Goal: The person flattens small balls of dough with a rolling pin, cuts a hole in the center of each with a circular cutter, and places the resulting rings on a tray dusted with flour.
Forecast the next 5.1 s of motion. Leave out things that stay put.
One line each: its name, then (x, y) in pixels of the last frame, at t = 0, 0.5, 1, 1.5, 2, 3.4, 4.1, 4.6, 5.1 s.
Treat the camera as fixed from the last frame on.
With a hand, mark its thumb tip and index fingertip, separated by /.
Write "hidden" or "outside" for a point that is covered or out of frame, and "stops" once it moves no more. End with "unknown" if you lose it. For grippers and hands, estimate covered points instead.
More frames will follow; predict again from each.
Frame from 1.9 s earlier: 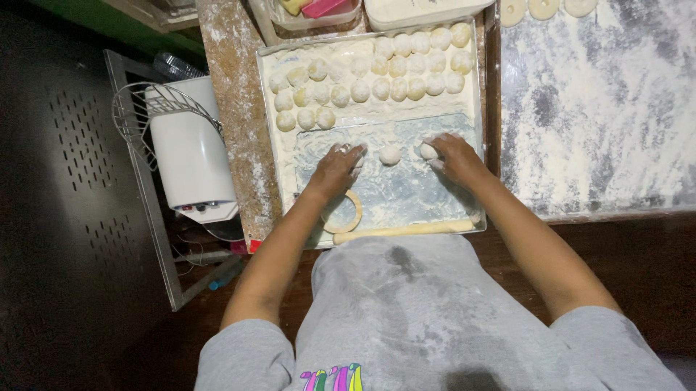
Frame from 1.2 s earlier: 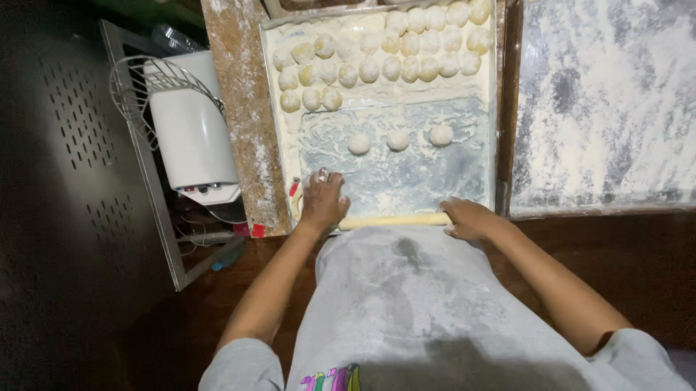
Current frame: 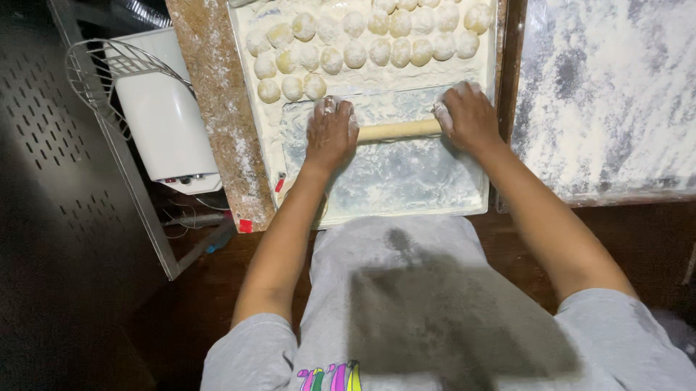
wooden rolling pin: (398, 130) (401, 128) (398, 139) (405, 109) (407, 105) (399, 213) (399, 213) (399, 213) (391, 149)
left hand: (356, 124)/(350, 114) (370, 126)/(353, 87) (390, 156)/(355, 108) (390, 107)/(356, 57) (393, 85)/(352, 34) (339, 145)/(331, 129) (379, 159)/(373, 128) (356, 195)/(358, 174) (343, 166)/(347, 142)
right hand: (435, 111)/(446, 105) (426, 107)/(445, 66) (419, 142)/(442, 112) (423, 83)/(459, 42) (429, 61)/(468, 20) (384, 135)/(387, 116) (437, 133)/(442, 119) (445, 218)/(440, 192) (438, 156)/(437, 143)

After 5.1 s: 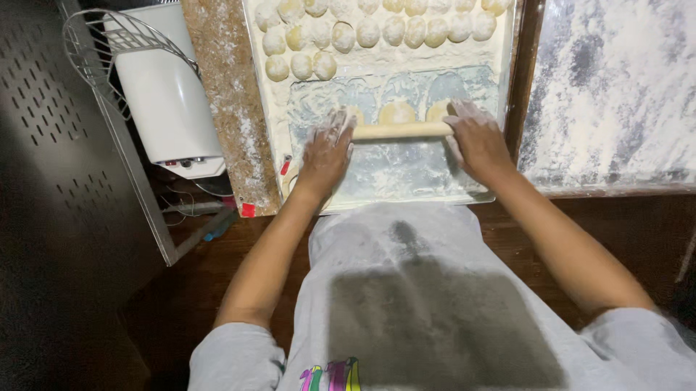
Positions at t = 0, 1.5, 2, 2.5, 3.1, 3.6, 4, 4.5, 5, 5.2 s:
wooden rolling pin: (400, 130) (411, 121) (407, 196) (407, 196) (407, 196) (406, 197) (412, 176) (402, 105) (402, 150) (397, 185)
round piece of dough: (397, 116) (397, 116) (386, 129) (379, 124) (390, 123) (397, 123) (394, 116) stops
left hand: (350, 147)/(355, 122) (377, 181)/(355, 134) (345, 127)/(345, 112) (329, 126)/(322, 116) (384, 147)/(404, 130) (386, 148)/(403, 129) (367, 198)/(374, 172) (383, 105)/(351, 55) (377, 209)/(360, 157) (333, 211)/(310, 169)
right hand: (447, 139)/(447, 126) (423, 157)/(446, 126) (391, 125)/(391, 107) (455, 89)/(457, 74) (450, 124)/(456, 105) (453, 201)/(453, 188) (461, 189)/(458, 169) (422, 100)/(459, 57) (427, 183)/(437, 148) (430, 186)/(432, 168)

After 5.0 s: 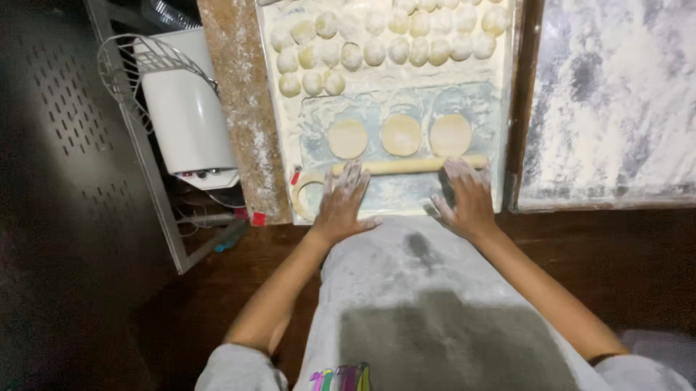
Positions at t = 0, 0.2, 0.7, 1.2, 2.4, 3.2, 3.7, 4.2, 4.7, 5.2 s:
wooden rolling pin: (409, 165) (404, 199) (410, 213) (406, 201) (411, 210) (420, 204) (412, 211) (426, 211) (431, 209) (416, 229)
wooden ring: (313, 195) (320, 202) (329, 156) (345, 148) (329, 141) (383, 131) (402, 161) (405, 151) (430, 142) (450, 170)
round piece of dough: (347, 138) (347, 138) (334, 152) (349, 154) (324, 136) (327, 142) stops
round piece of dough: (400, 135) (400, 135) (400, 135) (400, 135) (400, 135) (385, 127) (404, 164) (358, 147) stops
round piece of dough: (450, 135) (450, 135) (450, 135) (450, 135) (450, 135) (450, 135) (450, 135) (450, 135) (437, 140) (460, 170)
left hand: (384, 222)/(369, 171) (341, 224)/(321, 182) (358, 168)/(316, 134) (369, 161)/(346, 131) (356, 146)/(309, 133) (409, 141)/(379, 111) (417, 189)/(419, 150) (431, 172)/(403, 137) (445, 166)/(446, 123) (452, 196)/(482, 162)
right hand: (433, 198)/(443, 164) (437, 202)/(439, 184) (441, 206)/(453, 206) (447, 198)/(449, 189) (443, 201)/(455, 202) (453, 195)/(464, 196) (443, 206)/(453, 201) (447, 201)/(458, 203) (460, 208)/(463, 221) (433, 222)/(438, 217)

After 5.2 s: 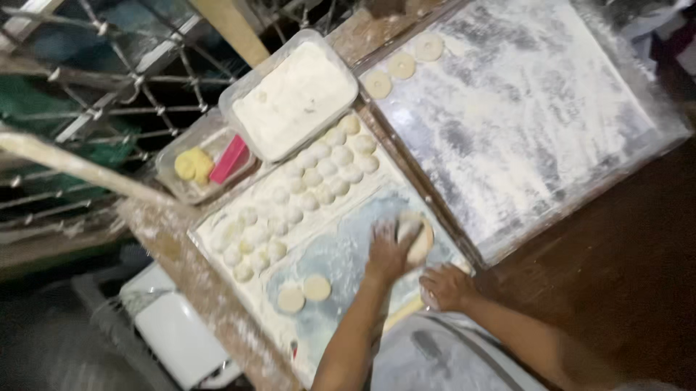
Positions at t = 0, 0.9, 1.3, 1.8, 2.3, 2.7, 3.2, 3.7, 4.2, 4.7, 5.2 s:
wooden rolling pin: (411, 308) (414, 287) (403, 293) (402, 296) (402, 293) stops
wooden ring: (408, 238) (402, 217) (403, 206) stops
round piece of dough: (411, 239) (347, 237) stops
small red and metal hole cutter: (294, 349) (294, 349) (292, 341) (291, 332) (298, 317) (287, 297) (291, 286) (313, 280) (320, 274) (340, 250) (349, 243)
left hand: (418, 267)/(420, 227) (423, 241)/(397, 216) (302, 332)/(290, 325) (299, 341)/(290, 331) (294, 319)/(294, 309) (283, 305)/(283, 294) (287, 292)/(289, 284) (307, 286)/(313, 278) (315, 279)/(321, 272) (335, 255)/(341, 248) (348, 245)/(355, 239)
right hand: (422, 293)/(424, 285) (422, 274)/(429, 269) (420, 273)/(430, 271) (420, 272)/(429, 272) (421, 270)/(431, 270) (421, 269)/(432, 270) stops

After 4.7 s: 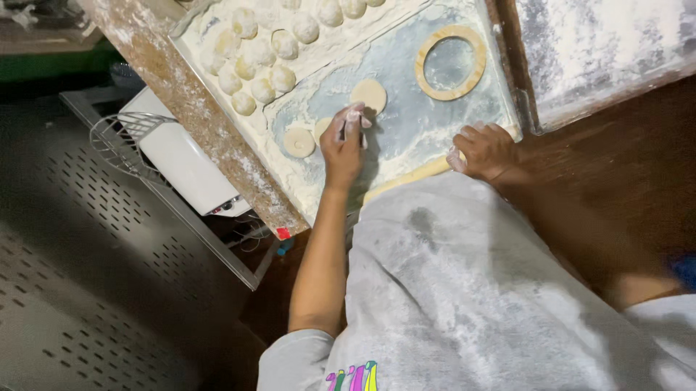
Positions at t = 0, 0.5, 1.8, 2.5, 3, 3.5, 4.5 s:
round piece of dough: (326, 131) (326, 131) (305, 147) (330, 146) (373, 68) outside outside
round piece of dough: (369, 97) (369, 97) (445, 65) outside outside outside outside
small red and metal hole cutter: (358, 110) (369, 104) (392, 168) stops
left hand: (352, 114)/(360, 106) (368, 104)/(378, 97) (311, 142)/(303, 139) (324, 139)/(319, 134) (369, 49)/(368, 45) outside (304, 139)/(279, 132)
right hand: (453, 149)/(465, 149) (455, 146)/(465, 148) (475, 43)/(447, 22) outside outside outside outside

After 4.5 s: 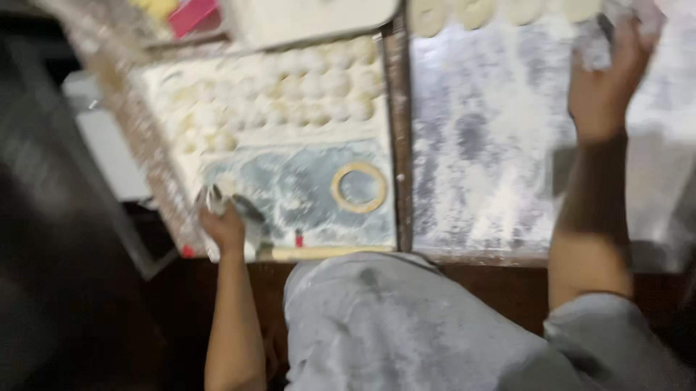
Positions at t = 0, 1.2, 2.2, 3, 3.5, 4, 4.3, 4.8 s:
round piece of dough: (215, 201) (210, 210) (227, 218) (235, 243) (233, 229) (236, 220) (233, 226) (303, 161)
round piece of dough: (620, 11) hidden (638, 9) stops
small dough scraps: hidden (253, 193) (247, 62) outside outside outside outside outside
left hand: (227, 199)/(205, 189) (186, 224)/(195, 197) (200, 228)/(214, 209) (209, 252)/(220, 234) (209, 235)/(219, 217) (208, 224)/(221, 210) (206, 231)/(217, 216) (230, 202)/(237, 174)
right hand: (594, 39)/(597, 8) (239, 212)/(235, 210) (222, 76)/(209, 66) outside outside outside outside (298, 142)/(281, 142)

